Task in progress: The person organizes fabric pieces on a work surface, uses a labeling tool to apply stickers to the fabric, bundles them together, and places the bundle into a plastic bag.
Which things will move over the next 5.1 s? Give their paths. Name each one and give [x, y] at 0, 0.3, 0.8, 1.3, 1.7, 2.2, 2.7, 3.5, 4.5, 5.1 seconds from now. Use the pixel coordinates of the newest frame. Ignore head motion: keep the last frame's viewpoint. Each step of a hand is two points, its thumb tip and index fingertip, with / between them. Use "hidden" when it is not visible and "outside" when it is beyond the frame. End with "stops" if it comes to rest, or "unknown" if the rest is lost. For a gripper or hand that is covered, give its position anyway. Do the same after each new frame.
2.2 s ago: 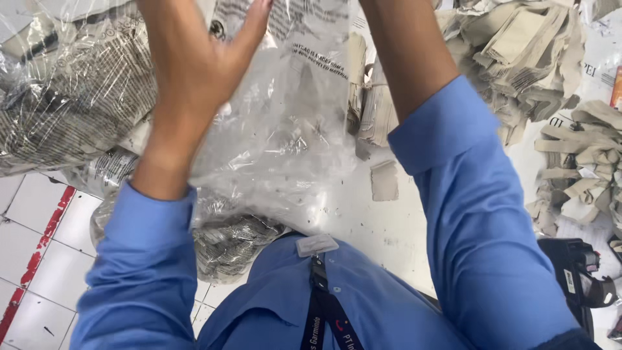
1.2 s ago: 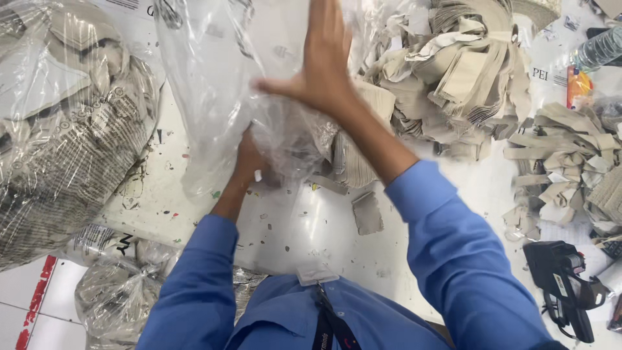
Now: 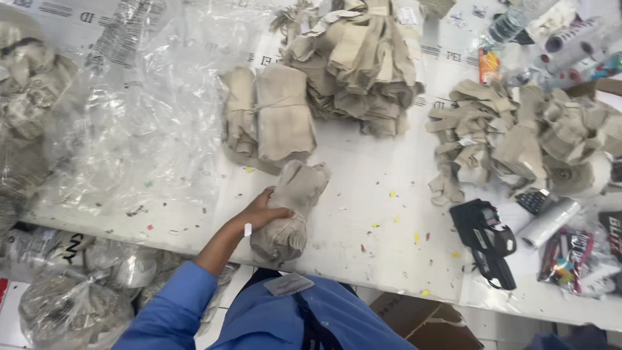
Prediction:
stack of beige fabric pieces with paper pattern: [290, 212] [389, 208] [394, 208] [398, 210] stops
beige fabric tie strip: [288, 214] [392, 209] [402, 219] [389, 217] [393, 209] [398, 210] [390, 211] [394, 216] [388, 219] [386, 218]
left hand: [297, 217]/[275, 192] [392, 204]/[390, 183] [408, 228]/[379, 216] [390, 219]/[389, 209] [397, 219]/[400, 212] [395, 225]/[399, 216] [391, 219]/[388, 214] [397, 220]/[398, 212] [389, 223]/[383, 219] [388, 220]/[384, 220]

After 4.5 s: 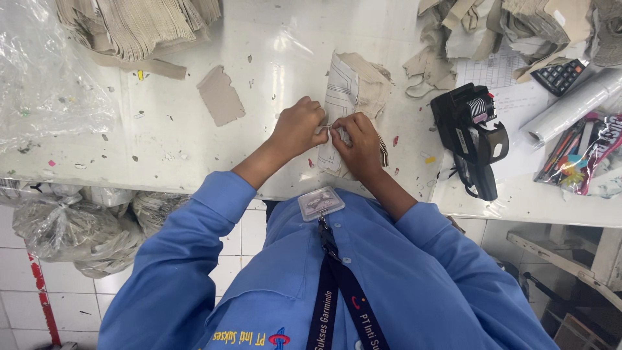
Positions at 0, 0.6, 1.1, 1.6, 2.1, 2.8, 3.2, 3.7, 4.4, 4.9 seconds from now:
stack of beige fabric pieces with paper pattern: [354, 112] [355, 113] [351, 113] [354, 115] [352, 113] [353, 113] [361, 113] [357, 110] [341, 105] [325, 112]
beige fabric tie strip: [328, 126] [327, 126] [320, 126] [324, 126] [322, 123] [319, 123] [331, 125] [423, 142] stops
left hand: [327, 133]/[319, 129] [326, 129]/[319, 130] [319, 128]/[313, 134] [323, 128]/[318, 129] [319, 124]/[316, 126] [315, 126]/[317, 123] [330, 140]/[315, 113] [379, 151]/[333, 104] [372, 142]/[321, 116] [315, 114]/[280, 103]
right hand: [334, 132]/[336, 129] [333, 133]/[333, 126] [329, 133]/[329, 125] [331, 133]/[332, 126] [331, 132]/[331, 123] [330, 132]/[329, 125] [344, 134]/[351, 131] [374, 137]/[396, 122] [357, 126]/[362, 115] [340, 114]/[362, 105]

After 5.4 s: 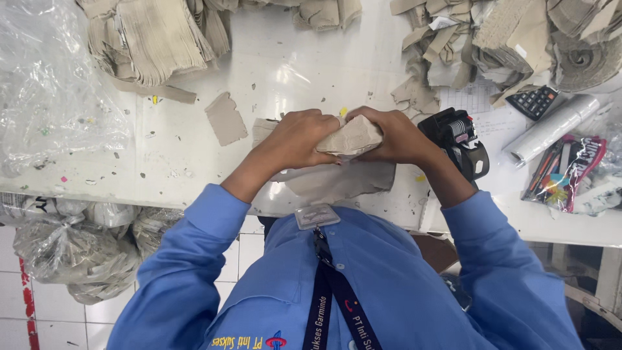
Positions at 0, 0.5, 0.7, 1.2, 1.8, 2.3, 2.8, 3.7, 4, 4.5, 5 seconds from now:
stack of beige fabric pieces with paper pattern: [335, 151] [341, 92] [333, 134] [321, 123] [339, 123] [315, 116] [319, 112] [322, 114] [321, 125] [319, 116] [315, 115]
left hand: [340, 170]/[330, 143] [305, 132]/[312, 129] [309, 163]/[311, 163] [301, 150]/[304, 142] [299, 143]/[285, 97] [318, 160]/[318, 167] [323, 151]/[303, 120] [323, 148]/[322, 106] [326, 151]/[316, 122] [321, 172]/[328, 163] [307, 126]/[292, 110]
right hand: [353, 169]/[341, 115] [361, 137]/[361, 139] [356, 162]/[353, 161] [332, 173]/[330, 159] [380, 107]/[371, 79] [366, 136]/[352, 120] [336, 136]/[338, 108] [353, 115]/[356, 101] [337, 122]/[339, 107] [336, 74]/[342, 65] [338, 76]/[344, 58]

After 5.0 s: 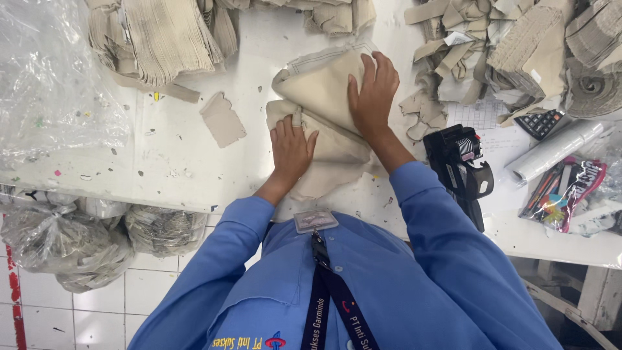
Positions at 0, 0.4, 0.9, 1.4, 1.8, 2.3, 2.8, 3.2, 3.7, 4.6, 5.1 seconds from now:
left hand: [315, 133]/[301, 115] [320, 136]/[310, 132] [345, 231]/[332, 229] [317, 279]/[338, 268] [344, 280]/[365, 265] [339, 238]/[371, 231] [361, 246]/[388, 219] [361, 232]/[389, 200] [373, 268]/[383, 256] [349, 176]/[343, 199] [345, 154]/[339, 120]
right hand: [352, 84]/[359, 66] [333, 137]/[326, 125] [351, 217]/[353, 206] [374, 258]/[372, 253] [392, 248]/[387, 245] [417, 226]/[409, 224] [399, 194]/[392, 193] [385, 192]/[368, 183] [368, 247]/[369, 232] [500, 276]/[502, 285] [423, 167]/[441, 150]

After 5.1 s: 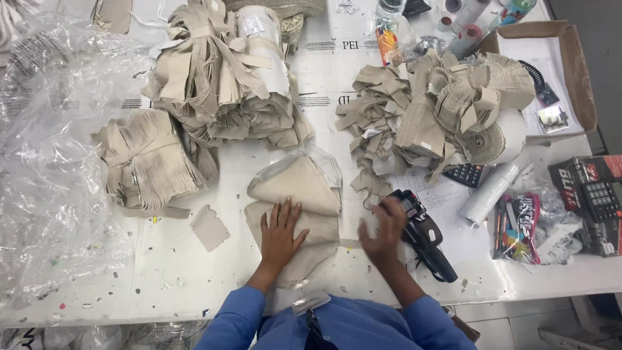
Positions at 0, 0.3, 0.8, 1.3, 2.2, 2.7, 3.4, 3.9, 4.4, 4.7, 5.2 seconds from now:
black labeling gun: [418, 231] [418, 231] [418, 231] [418, 231] [418, 231] [415, 234] [413, 232] [355, 251] [349, 255] [397, 246] [404, 237]
left hand: [309, 234]/[297, 207] [296, 235]/[264, 223] [284, 233]/[273, 229] [285, 223]/[271, 210] [320, 267]/[298, 233] [314, 290]/[307, 253] [301, 260]/[306, 237] [289, 251]/[288, 232] [289, 249]/[287, 233] [289, 251]/[290, 243] [310, 270]/[314, 266]
right hand: [368, 229]/[374, 212] [292, 228]/[294, 203] [297, 209]/[292, 190] [299, 253]/[290, 231] [332, 280]/[324, 263] [393, 243]/[410, 230] [413, 257]/[424, 256] [368, 282]/[377, 274] [372, 287]/[370, 270] [397, 280]/[406, 278] [399, 269]/[414, 268]

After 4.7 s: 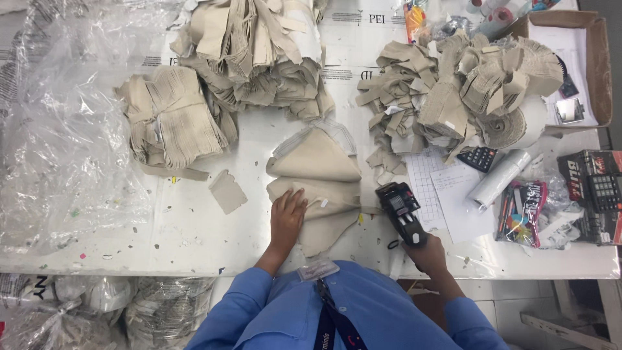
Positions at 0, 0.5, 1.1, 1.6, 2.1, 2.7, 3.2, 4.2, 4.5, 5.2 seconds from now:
black labeling gun: [404, 219] [412, 211] [414, 210] [413, 211] [411, 211] [417, 207] [417, 207] [412, 206] [411, 204] [347, 227]
left hand: [305, 213]/[307, 206] [323, 233]/[327, 230] [319, 211]/[319, 201] [319, 204]/[323, 203] [312, 224]/[314, 200] [312, 224]/[315, 198] [312, 224]/[316, 199] [306, 207]/[305, 189] [304, 202]/[303, 185] [304, 201]/[303, 188]
right hand: [405, 248]/[413, 247] [407, 238]/[420, 239] [407, 237]/[419, 233] [406, 238]/[418, 235] [403, 238]/[415, 237] [431, 190]/[442, 178] outside [405, 230]/[412, 224] [397, 230]/[410, 231] [367, 249]/[365, 235]

